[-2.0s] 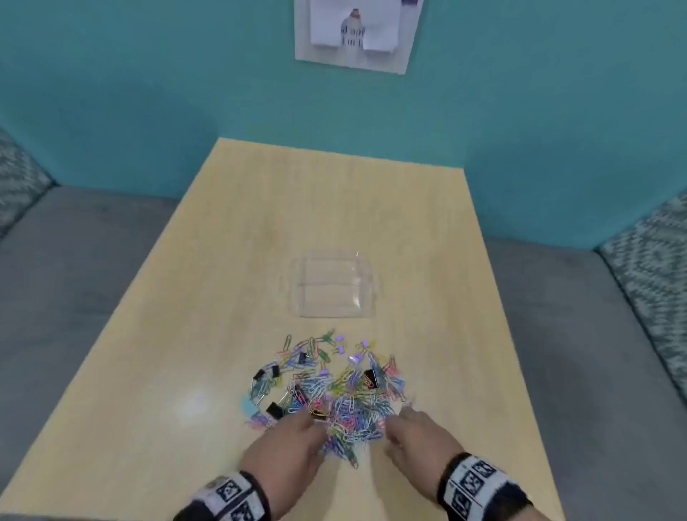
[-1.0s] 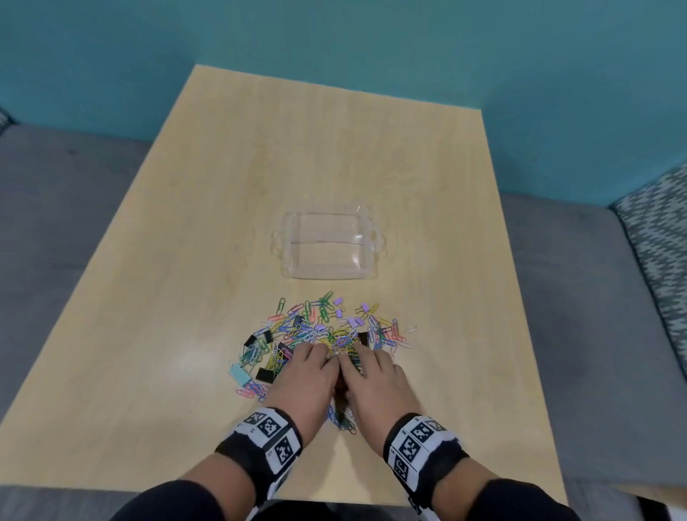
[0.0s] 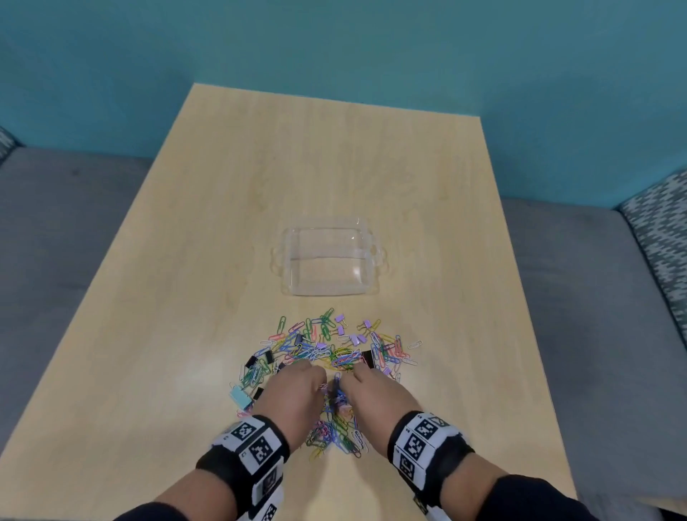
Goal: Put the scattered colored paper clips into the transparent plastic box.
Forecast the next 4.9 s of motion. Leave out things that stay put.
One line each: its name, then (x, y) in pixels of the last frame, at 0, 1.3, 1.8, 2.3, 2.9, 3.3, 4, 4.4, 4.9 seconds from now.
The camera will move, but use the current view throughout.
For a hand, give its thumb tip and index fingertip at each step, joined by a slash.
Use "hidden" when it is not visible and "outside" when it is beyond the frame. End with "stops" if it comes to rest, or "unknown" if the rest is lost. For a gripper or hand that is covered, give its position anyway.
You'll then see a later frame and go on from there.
bunch of colored paper clips: (332, 385) (337, 389) (333, 363) (344, 386) (342, 359) (331, 269) (333, 380) (333, 366) (342, 385)
left hand: (313, 391)/(315, 395) (331, 474)/(340, 419) (317, 438)/(334, 411) (314, 430)/(335, 416) (314, 363)/(323, 362) (311, 260)/(316, 250) (311, 490)/(318, 441) (328, 425)/(340, 400) (312, 420)/(324, 415)
right hand: (371, 403)/(344, 387) (371, 462)/(366, 407) (372, 426)/(355, 403) (382, 406)/(365, 399) (379, 362)/(369, 359) (348, 260)/(341, 252) (388, 451)/(382, 399) (366, 412)/(347, 389) (386, 413)/(359, 400)

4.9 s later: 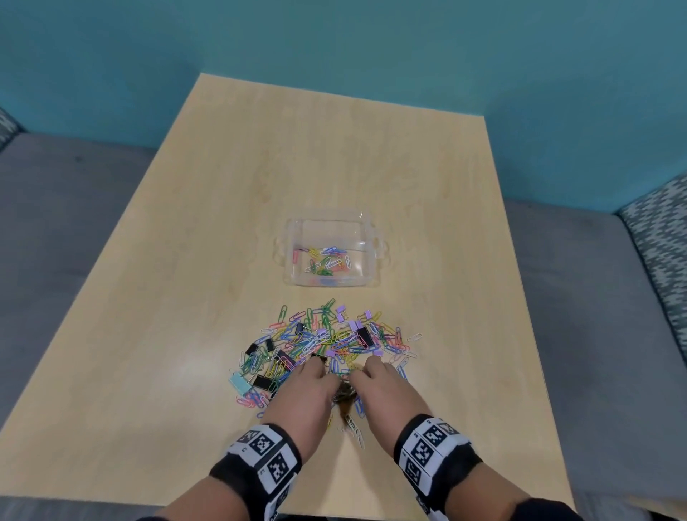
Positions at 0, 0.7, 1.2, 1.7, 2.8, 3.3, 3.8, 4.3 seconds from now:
bunch of colored paper clips: (341, 374) (338, 291) (334, 354) (326, 361) (331, 356) (340, 369) (338, 305) (330, 361)
left hand: (311, 408)/(324, 403) (308, 291)/(313, 283) (295, 263)/(303, 253) (314, 454)/(322, 443) (322, 402)/(331, 396) (330, 397)/(324, 401) (320, 296)/(314, 301) (307, 280)/(305, 268)
right hand: (384, 402)/(358, 389) (367, 293)/(362, 289) (384, 261)/(381, 251) (394, 391)/(397, 364) (371, 398)/(352, 385) (381, 395)/(368, 390) (368, 295)/(362, 296) (378, 278)/(374, 264)

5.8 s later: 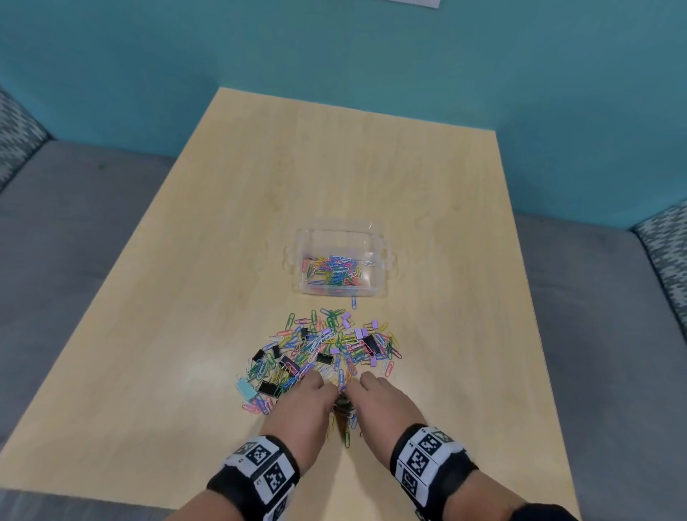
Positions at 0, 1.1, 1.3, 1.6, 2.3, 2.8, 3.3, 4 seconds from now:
bunch of colored paper clips: (338, 376) (328, 369) (328, 369) (328, 369) (325, 360) (329, 381) (331, 382) (329, 361)
left hand: (312, 424)/(322, 416) (278, 289)/(286, 283) (233, 399)/(229, 406) (267, 453)/(270, 417) (313, 430)/(325, 400) (281, 441)/(303, 424) (281, 398)/(282, 401) (307, 274)/(313, 264)
right hand: (375, 412)/(352, 395) (375, 295)/(374, 281) (407, 408)/(401, 386) (373, 462)/(369, 409) (363, 426)/(342, 402) (380, 420)/(353, 403) (366, 381)/(365, 376) (365, 260)/(364, 255)

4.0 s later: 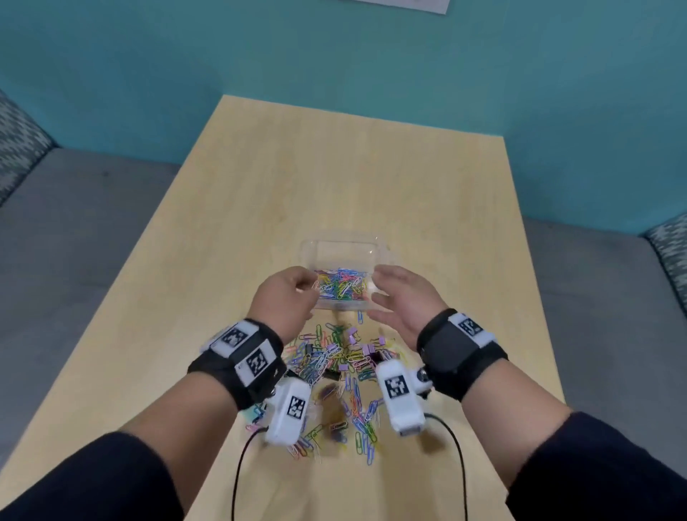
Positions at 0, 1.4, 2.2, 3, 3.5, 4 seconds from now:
bunch of colored paper clips: (335, 381) (330, 370) (345, 360) (329, 375) (338, 390) (332, 375)
left hand: (313, 291)/(318, 279) (311, 438)/(338, 416) (326, 369)/(325, 372) (322, 470)/(311, 431) (343, 445)/(336, 392) (306, 441)/(327, 421)
right hand: (373, 277)/(371, 270) (372, 428)/(353, 415) (373, 365)/(367, 366) (400, 434)/(394, 403) (355, 431)/(347, 388) (372, 430)/(350, 415)

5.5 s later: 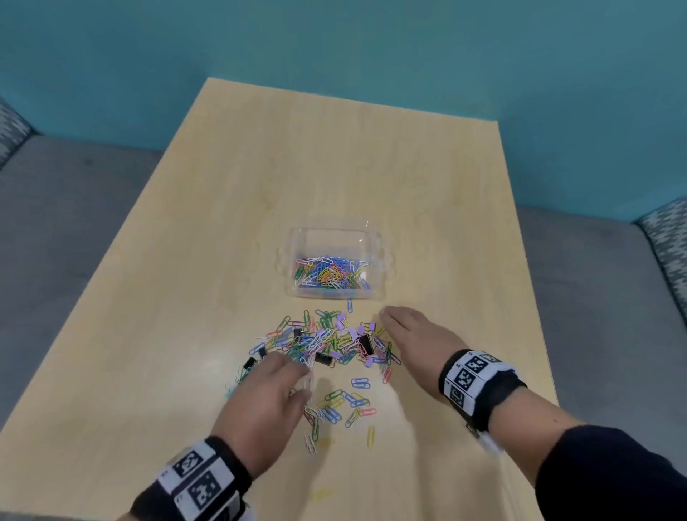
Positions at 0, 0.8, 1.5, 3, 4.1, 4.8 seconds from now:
bunch of colored paper clips: (324, 349) (313, 366) (321, 374) (334, 266) (307, 347) (318, 360)
left hand: (306, 396)/(310, 380) (297, 475)/(303, 457) (326, 463)/(328, 399) (317, 265)/(322, 264) (286, 348)/(287, 340) (282, 360)/(284, 360)
right hand: (415, 346)/(385, 308) (408, 443)/(395, 391) (350, 425)/(348, 378) (361, 259)/(353, 253) (337, 346)/(325, 333) (349, 351)/(349, 355)

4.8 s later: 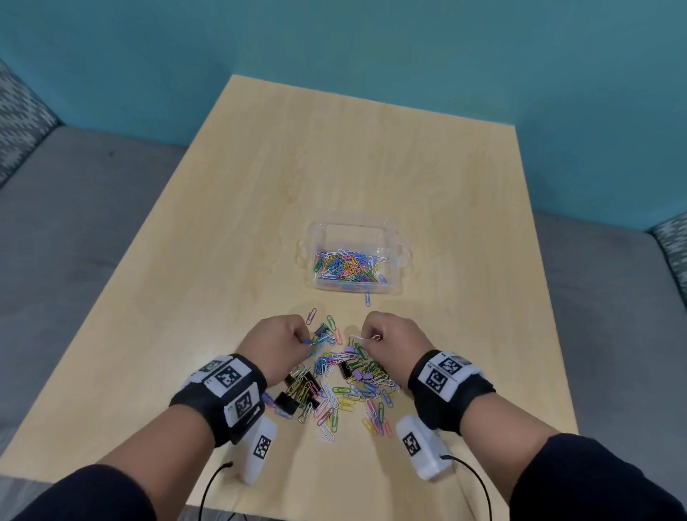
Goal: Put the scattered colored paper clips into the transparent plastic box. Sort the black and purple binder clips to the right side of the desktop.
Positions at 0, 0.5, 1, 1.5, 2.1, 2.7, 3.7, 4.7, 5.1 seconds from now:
bunch of colored paper clips: (338, 349) (353, 255) (337, 379) (325, 388) stops
black binder clip: (396, 357) (396, 357) (396, 357) (396, 357) (396, 357) (396, 357) hidden (423, 336) (422, 342)
small black binder clip: (322, 332) (322, 332) (322, 332) (322, 332) (300, 328) (280, 324) (271, 320) stops
left hand: (303, 348)/(305, 348) (340, 256)/(338, 252) (284, 320)/(315, 307) (277, 396)/(303, 371) (296, 341)/(305, 336) (272, 318)/(281, 314) (252, 410)/(263, 399) (257, 460)/(270, 443) (261, 464)/(273, 444)
right hand: (368, 342)/(368, 345) (372, 254)/(373, 251) (374, 340)/(351, 329) (366, 394)/(335, 351) (371, 378)/(353, 353) (350, 368)/(324, 337) (385, 372)/(366, 341) (454, 365)/(429, 332) (439, 378)/(411, 348)

